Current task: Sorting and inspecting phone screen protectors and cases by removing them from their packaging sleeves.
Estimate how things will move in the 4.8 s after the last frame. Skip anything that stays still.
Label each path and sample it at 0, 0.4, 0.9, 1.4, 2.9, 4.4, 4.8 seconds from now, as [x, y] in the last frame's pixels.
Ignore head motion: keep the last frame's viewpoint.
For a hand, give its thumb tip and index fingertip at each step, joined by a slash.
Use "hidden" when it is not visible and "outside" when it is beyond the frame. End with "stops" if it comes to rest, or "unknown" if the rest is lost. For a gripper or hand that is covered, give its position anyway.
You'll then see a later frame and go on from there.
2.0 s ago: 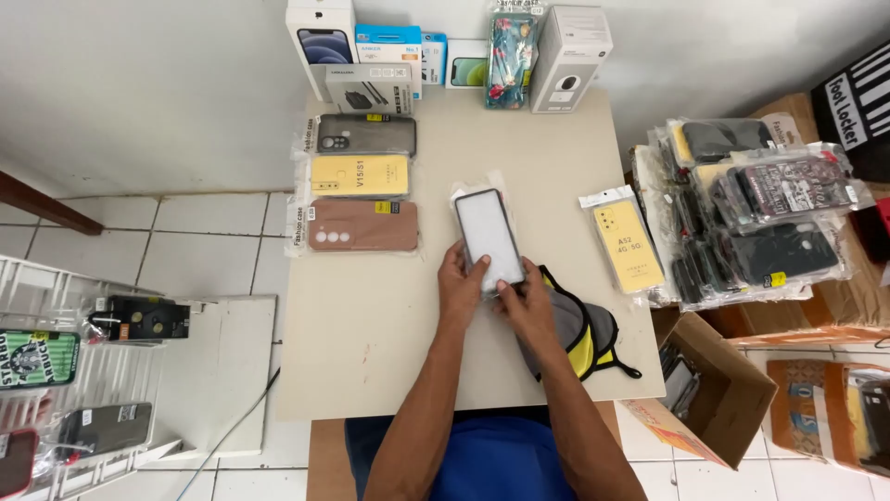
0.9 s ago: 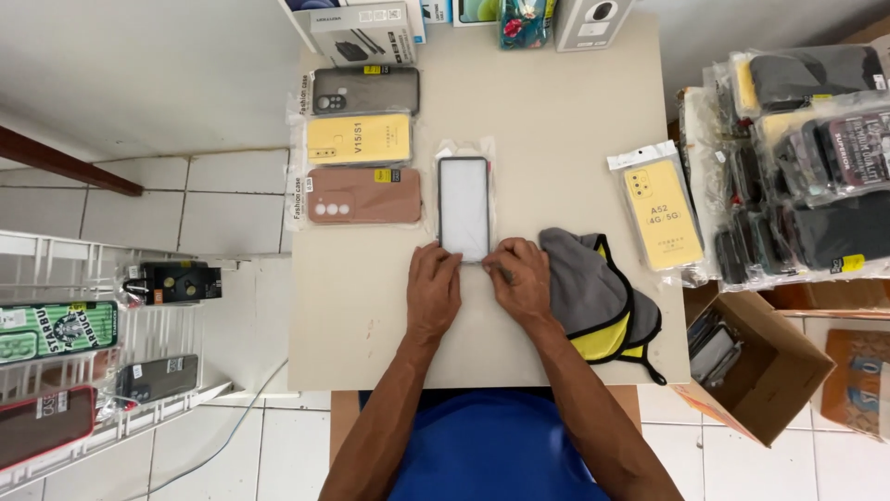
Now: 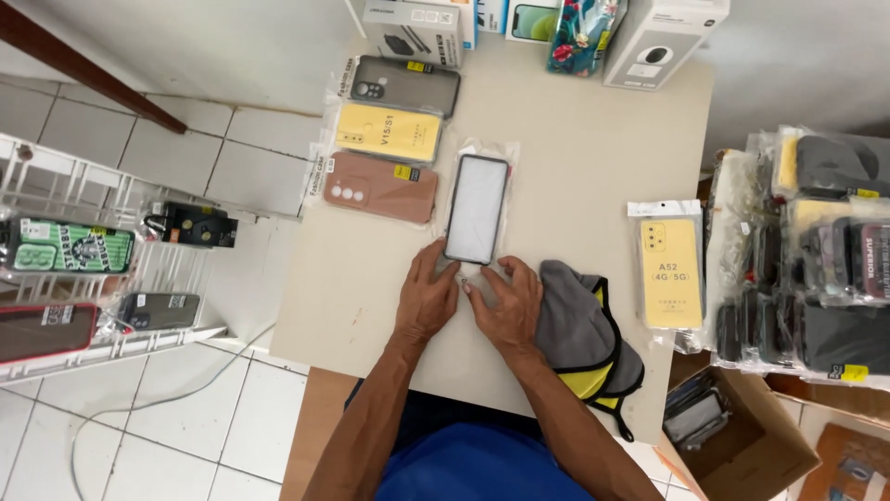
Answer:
black-rimmed translucent phone case: [477, 209] [477, 209] [477, 209] [477, 209] [486, 217] [487, 230] [487, 229]
clear plastic packaging sleeve: [478, 206] [476, 212] [468, 210] [469, 206] [483, 224] stops
white rectangular insert card: [477, 209] [477, 209] [477, 209] [477, 209] [486, 217] [487, 230] [487, 227]
left hand: [455, 271]/[456, 265] [455, 271]/[449, 267] [452, 272]/[450, 260] [454, 274]/[456, 258] [458, 276]/[460, 264] [448, 270]/[446, 270] [459, 277]/[457, 246]
right hand: [470, 284]/[481, 273] [481, 276]/[489, 271] [490, 273]/[495, 255] [498, 276]/[489, 251] [490, 277]/[494, 275] [480, 283]/[482, 278] [485, 282]/[485, 282]

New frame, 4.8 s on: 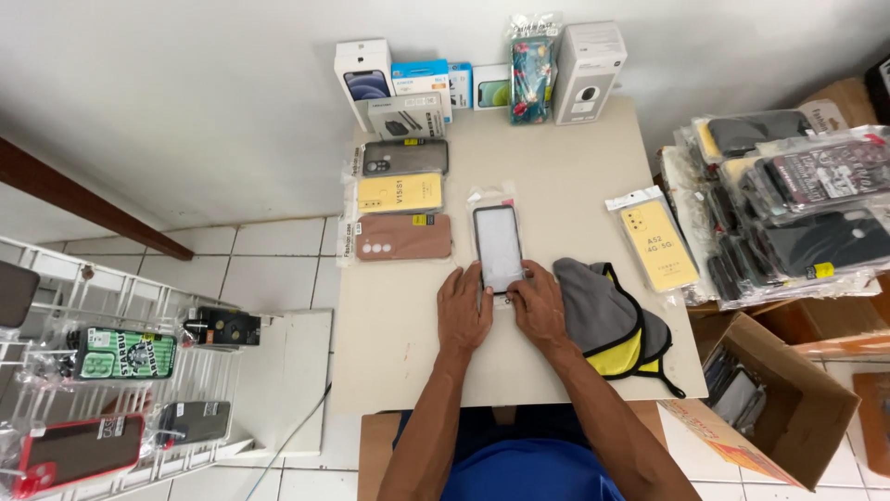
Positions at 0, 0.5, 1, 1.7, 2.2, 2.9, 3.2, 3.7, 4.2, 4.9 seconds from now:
black-rimmed translucent phone case: [498, 249] [504, 268] [509, 301] [507, 335] [546, 340] [526, 266] [526, 262] [520, 270] stops
clear plastic packaging sleeve: [496, 241] [503, 248] [504, 256] [494, 269] [486, 265] [489, 262] stops
white rectangular insert card: [498, 248] [504, 267] [509, 301] [507, 335] [546, 340] [526, 266] [526, 262] [520, 270] stops
left hand: [488, 289]/[479, 264] [492, 288]/[479, 265] [489, 289]/[475, 265] [481, 291]/[471, 264] [484, 292]/[472, 268] [473, 278]/[462, 265] [507, 276]/[486, 266] [512, 289]/[511, 275] stops
right hand: [510, 290]/[510, 290] [515, 309]/[511, 311] [533, 344]/[529, 345] [537, 380]/[533, 384] [603, 382]/[600, 385] [536, 306]/[536, 309] [540, 306]/[537, 311] [535, 300]/[534, 294] stops

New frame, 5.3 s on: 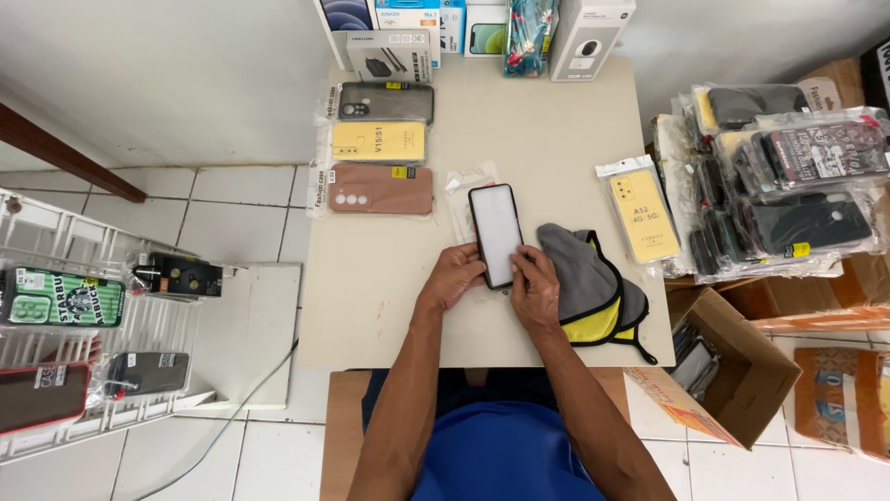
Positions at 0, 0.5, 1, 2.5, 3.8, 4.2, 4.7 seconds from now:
black-rimmed translucent phone case: [496, 237] [497, 235] [498, 233] [457, 225] [466, 243] [488, 250] [522, 261]
white rectangular insert card: [496, 237] [495, 236] [508, 229] [558, 201] [486, 142] stops
gray and yellow cleaning cloth: [592, 287] [592, 287] [592, 287] [592, 287] [597, 293] [596, 303] [603, 302]
left hand: [493, 267]/[497, 244] [496, 261]/[495, 245] [508, 250]/[496, 245] [437, 241]/[449, 240] [445, 260]/[437, 237] [481, 264]/[460, 245] [501, 280]/[494, 251]
right hand: [515, 262]/[510, 254] [516, 263]/[511, 255] [515, 262]/[513, 251] [547, 232]/[552, 211] [544, 258]/[562, 230] [563, 257]/[568, 238] [594, 261]/[602, 239]

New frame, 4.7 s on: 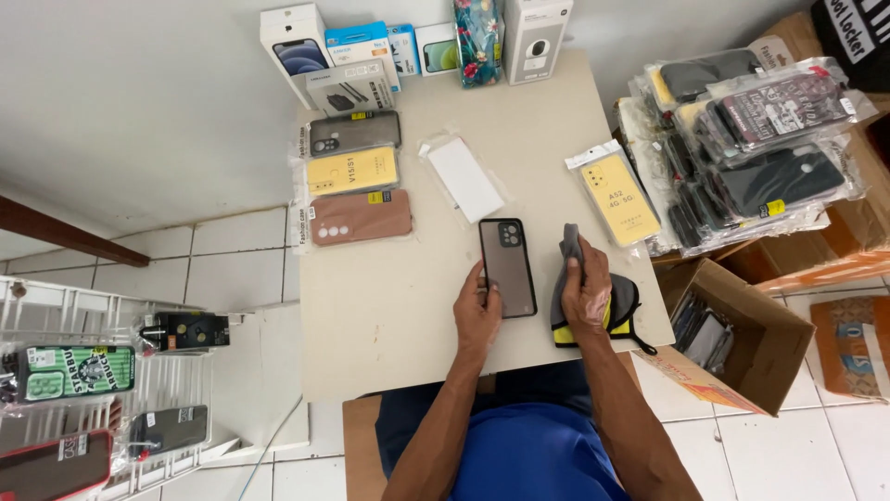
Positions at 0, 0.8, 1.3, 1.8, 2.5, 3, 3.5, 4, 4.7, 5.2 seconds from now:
black-rimmed translucent phone case: [508, 267] [490, 247] [497, 251] [496, 254] [494, 253] stops
gray and yellow cleaning cloth: [594, 295] [595, 296] [573, 292] [548, 270] [545, 271] [554, 306] [580, 314] [560, 279] [536, 271] [542, 301]
left hand: [491, 289]/[479, 262] [475, 270]/[467, 246] [517, 304]/[497, 295] [505, 302]/[491, 303] [503, 301]/[485, 301] [497, 301]/[485, 301] [502, 300]/[486, 302] [502, 299]/[486, 300] [493, 301]/[484, 302] [492, 303]/[484, 297]
right hand: [576, 257]/[581, 233] [570, 256]/[572, 234] [537, 247]/[540, 231] [493, 227]/[501, 217] [478, 242]/[476, 234] [495, 281]/[486, 283] [523, 281]/[527, 294] [514, 240]/[513, 244] [480, 235]/[474, 220] [488, 262]/[478, 250]

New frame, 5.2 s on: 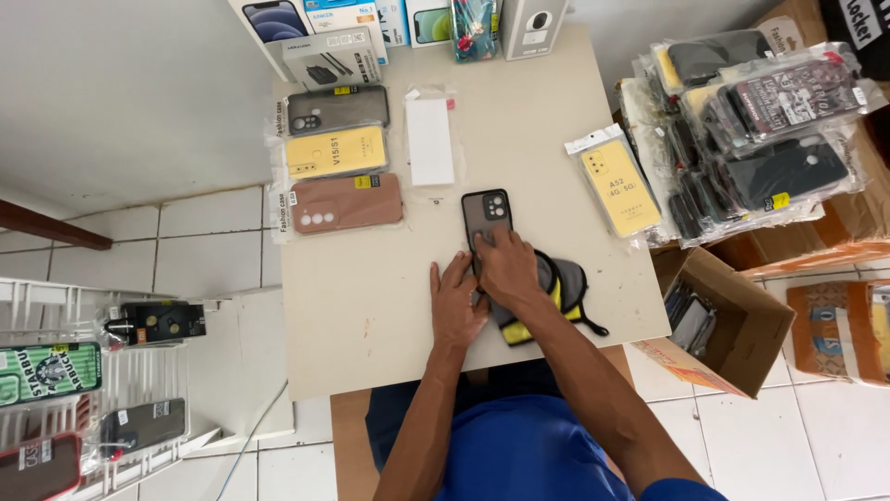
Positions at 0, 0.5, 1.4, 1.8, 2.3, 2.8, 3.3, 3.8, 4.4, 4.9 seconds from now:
white rectangular insert card: [430, 142] [430, 142] [430, 142] [430, 142] [432, 141] [437, 142] [492, 120] [527, 224] [505, 239] [500, 242]
gray and yellow cleaning cloth: [540, 292] [546, 273] [576, 277] [597, 268] stops
left hand: [488, 294]/[480, 288] [497, 290]/[482, 293] [500, 289]/[482, 289] [498, 286]/[482, 288] [497, 283]/[483, 286] [497, 286]/[485, 285] [502, 285]/[486, 283] [501, 281]/[487, 269] [503, 285]/[489, 263] [507, 287]/[491, 268]
right hand: [485, 252]/[475, 239] [508, 231]/[503, 217] [537, 235]/[530, 228] [477, 168]/[484, 153] [434, 165]/[458, 139] [431, 169]/[464, 134] [504, 138]/[507, 130] [540, 244]/[556, 226] [516, 259]/[526, 239] [512, 262]/[523, 242]

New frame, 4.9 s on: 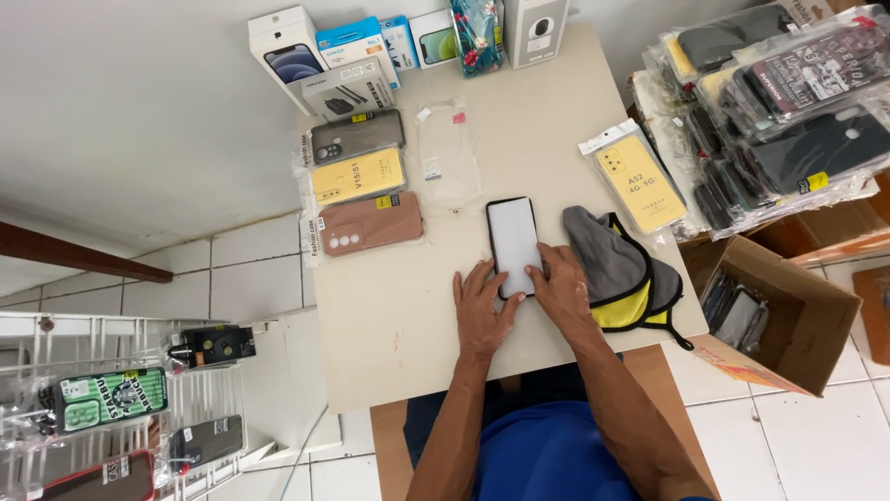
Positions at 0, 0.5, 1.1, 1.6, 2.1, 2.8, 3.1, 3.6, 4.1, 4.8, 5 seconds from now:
black-rimmed translucent phone case: [515, 248] [512, 248] [513, 248] [528, 228] stops
clear plastic packaging sleeve: [449, 154] [449, 154] [449, 154] [449, 154] [450, 155] [456, 171] [460, 168] [456, 169] [477, 172] [477, 151] [485, 179]
white rectangular insert card: [516, 248] [514, 247] [511, 251] [537, 228] stops
left hand: [524, 292]/[507, 274] [528, 296]/[510, 275] [528, 295]/[514, 276] [488, 265]/[489, 252] [453, 212]/[455, 214] [461, 219]/[457, 203] [464, 220]/[462, 221] [459, 202]/[458, 205] [480, 210]/[480, 213] [508, 221]/[510, 220] [471, 215]/[456, 200]
right hand: [529, 267]/[539, 246] [528, 275]/[531, 259] [525, 262]/[530, 245] [523, 286]/[537, 255] [523, 278]/[540, 250] [521, 276]/[540, 249] [521, 276]/[539, 248] [521, 277]/[539, 249] [503, 253]/[496, 238] stops

